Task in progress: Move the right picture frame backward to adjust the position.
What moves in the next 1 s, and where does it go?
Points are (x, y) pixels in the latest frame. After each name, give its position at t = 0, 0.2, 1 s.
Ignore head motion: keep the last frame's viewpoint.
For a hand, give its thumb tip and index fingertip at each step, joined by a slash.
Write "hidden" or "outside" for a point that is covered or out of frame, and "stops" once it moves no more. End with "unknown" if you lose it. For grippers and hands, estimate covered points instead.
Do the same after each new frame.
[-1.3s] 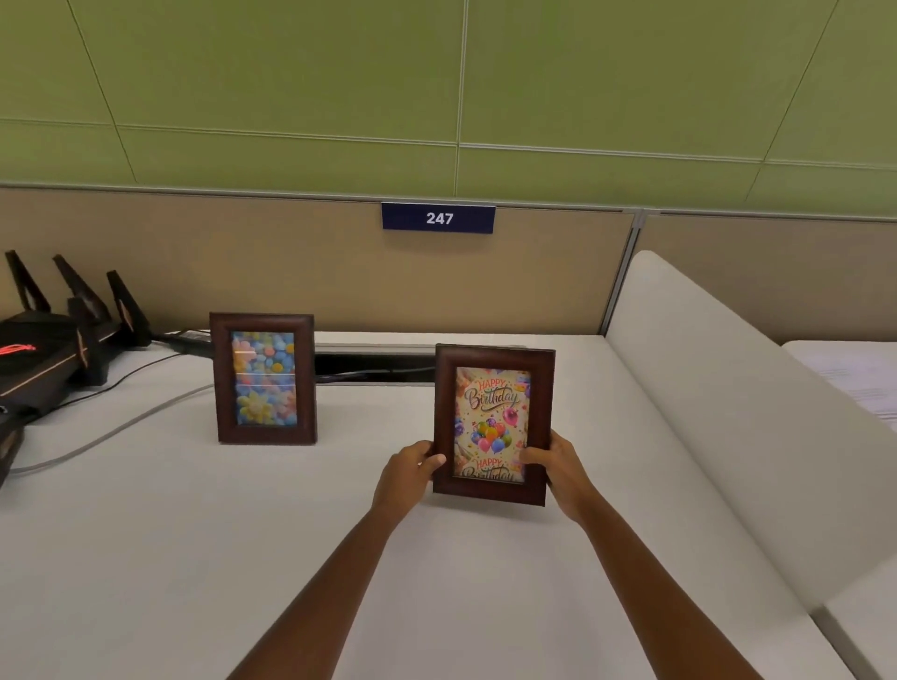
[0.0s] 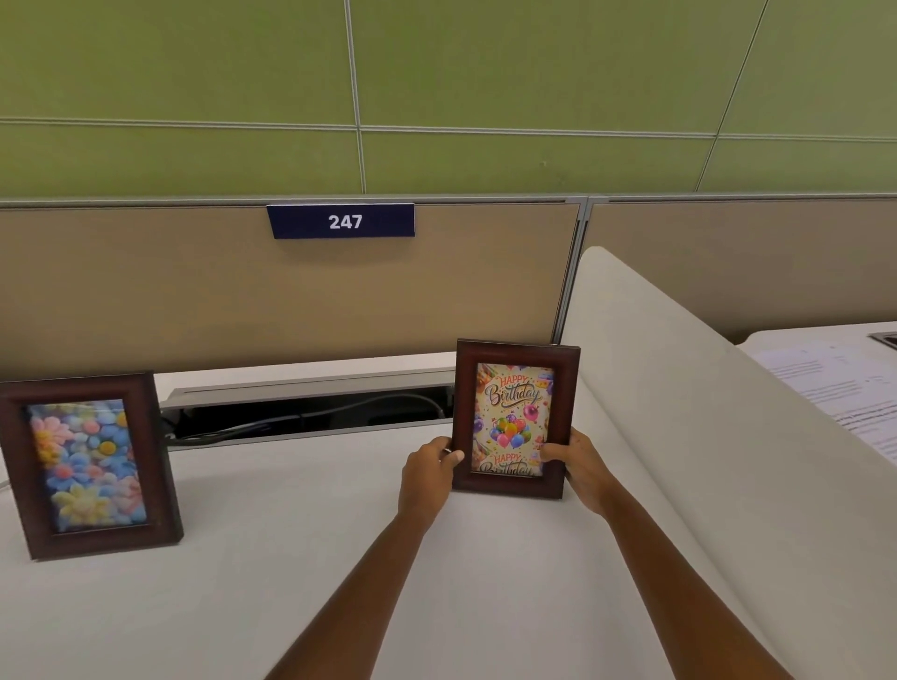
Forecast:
left hand: (458, 449)/(452, 445) (465, 444)/(457, 439) (457, 478)/(456, 462)
right hand: (532, 457)/(529, 427) (538, 455)/(535, 426) (537, 474)/(551, 443)

